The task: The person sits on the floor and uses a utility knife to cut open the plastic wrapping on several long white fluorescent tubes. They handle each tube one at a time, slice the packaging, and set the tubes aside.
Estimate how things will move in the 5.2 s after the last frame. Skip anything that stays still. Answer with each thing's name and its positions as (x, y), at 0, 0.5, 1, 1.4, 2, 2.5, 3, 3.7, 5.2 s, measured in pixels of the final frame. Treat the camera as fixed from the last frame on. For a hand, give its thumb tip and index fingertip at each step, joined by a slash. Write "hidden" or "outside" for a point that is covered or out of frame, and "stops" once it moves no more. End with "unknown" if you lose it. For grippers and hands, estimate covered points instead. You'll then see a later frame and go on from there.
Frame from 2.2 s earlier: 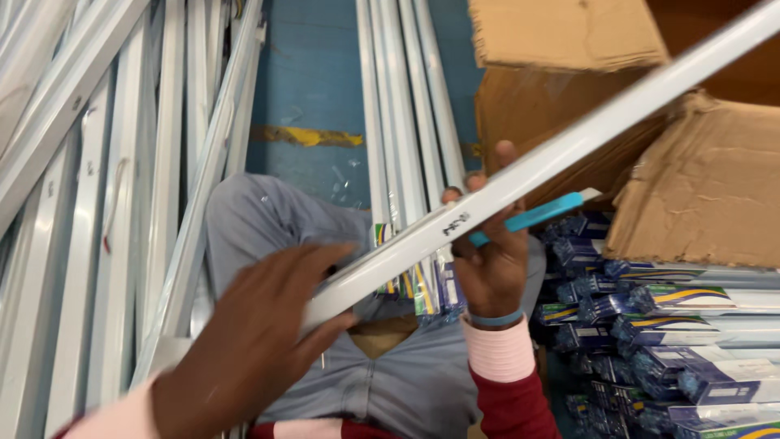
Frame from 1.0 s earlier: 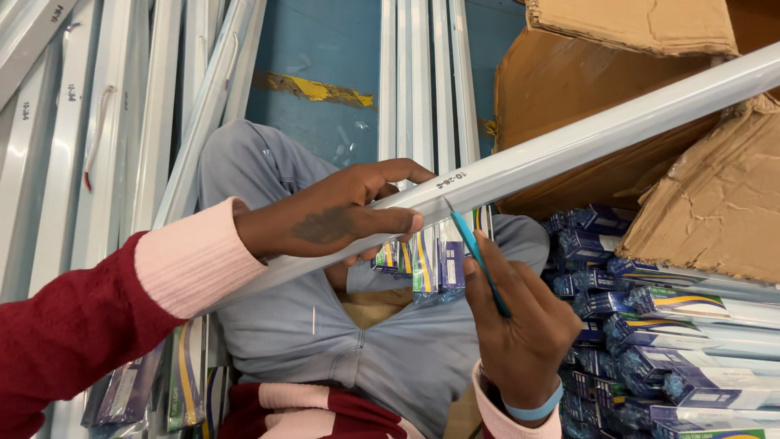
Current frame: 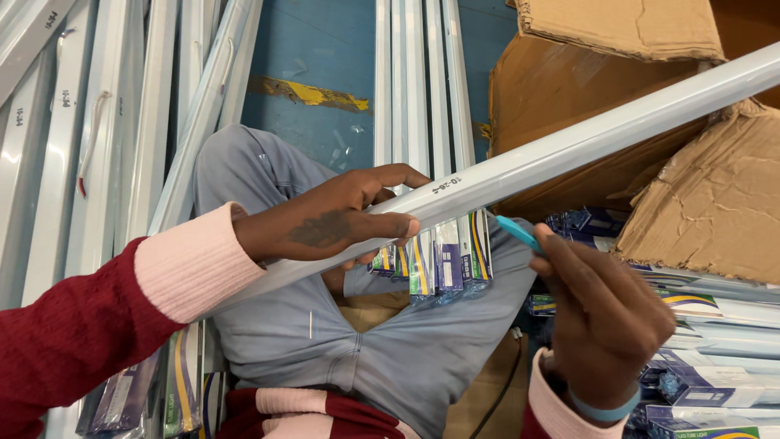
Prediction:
blue utility knife: (524, 237) (494, 221) (562, 192) (509, 228) (562, 202) (578, 201) (577, 223) (561, 244) (396, 272)
wrapped white tube light: (506, 174) (504, 174) (504, 174) (504, 177) (504, 175) (504, 169) (513, 159) (517, 160) (443, 181)
left hand: (418, 228)/(431, 203) (416, 229)/(431, 202) (413, 230)/(423, 206) (416, 228)/(429, 207) (414, 230)/(429, 199) (428, 216)/(421, 191) (461, 183)/(461, 152) (404, 241)/(424, 183) (409, 195)/(412, 217)
right hand: (530, 247)/(545, 223) (526, 222)/(492, 201) (594, 187)/(568, 183) (538, 234)/(512, 216) (589, 199)/(564, 195) (595, 203)/(586, 197) (581, 224)/(584, 215) (552, 265)/(575, 241) (409, 280)/(399, 268)

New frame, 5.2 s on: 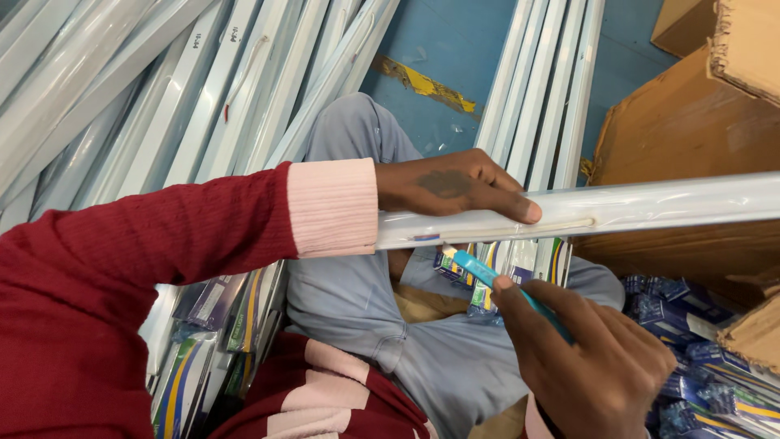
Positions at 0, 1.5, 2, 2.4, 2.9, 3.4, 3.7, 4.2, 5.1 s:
blue utility knife: (502, 287) (656, 174) (653, 170) (658, 183) (652, 178) (654, 173) (680, 203) (444, 294) (531, 242)
wrapped white tube light: (567, 211) (560, 210) (559, 208) (573, 214) (561, 214) (560, 210) (579, 213) (533, 14) hidden
wrapped white tube light: (327, 80) (327, 80) (327, 80) (327, 80) (327, 80) (327, 80) (327, 80) (334, 72) (343, 62)
wrapped white tube light with purple label: (558, 85) (558, 85) (558, 85) (558, 85) (558, 85) (558, 85) (558, 85) (558, 85) (561, 128)
left hand: (531, 215)/(513, 236) (432, 210)/(433, 197) (446, 203)/(445, 191) (443, 236)/(445, 220) (439, 226)/(436, 215) (446, 198)/(441, 206) (394, 272)/(406, 197) unknown
right hand: (510, 298)/(510, 284) (649, 197)/(653, 195) (642, 196)/(656, 191) (653, 197)/(653, 197) (645, 195)/(650, 193) (643, 197)/(651, 196) (671, 226)/(670, 204) (356, 319)/(413, 279) (504, 269)/(534, 263)

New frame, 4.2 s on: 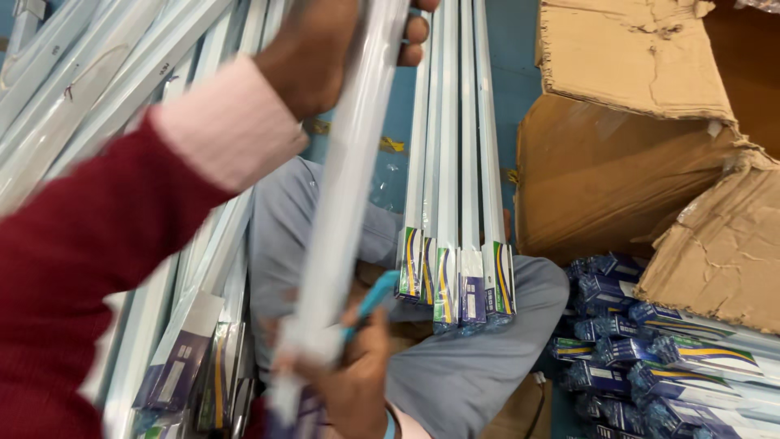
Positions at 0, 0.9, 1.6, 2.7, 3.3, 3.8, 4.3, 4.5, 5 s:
blue utility knife: (372, 301) (472, 241) (559, 232) (468, 275) (455, 270) (493, 248) (550, 194) (571, 162) (564, 188)
wrapped white tube light: (266, 126) (268, 123) (374, 161) (483, 191) (494, 193) (492, 196) (484, 192) stops
wrapped white tube light with purple label: (469, 116) (468, 138) (451, 130) stops
right hand: (293, 342)/(343, 295) (455, 272)/(480, 260) (502, 240)/(515, 236) (473, 287)/(486, 268) (459, 280)/(477, 262) (493, 253)/(515, 239) (534, 195)/(553, 206) (502, 169)/(552, 173) (502, 171)/(519, 178)

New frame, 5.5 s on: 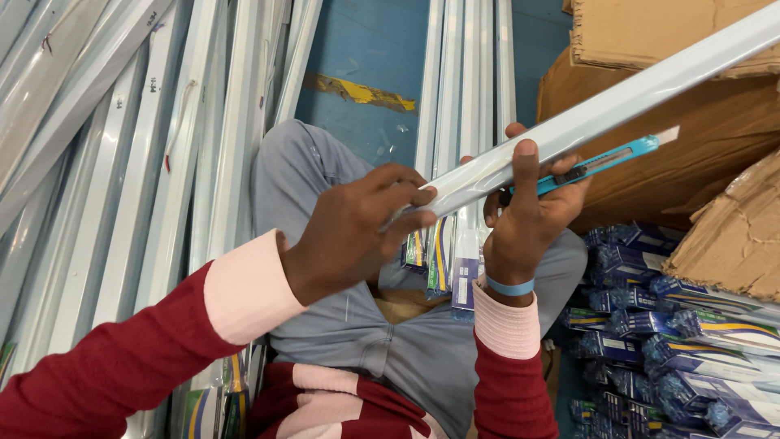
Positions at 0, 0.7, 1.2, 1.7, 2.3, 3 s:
blue utility knife: (597, 163) (591, 163) (592, 165) (586, 165) (579, 164) (576, 164)
left hand: (434, 219)/(428, 195) (428, 205)/(419, 195) (459, 209)/(435, 184) (442, 181)/(424, 173) (418, 196)/(413, 185) (414, 215)/(407, 207)

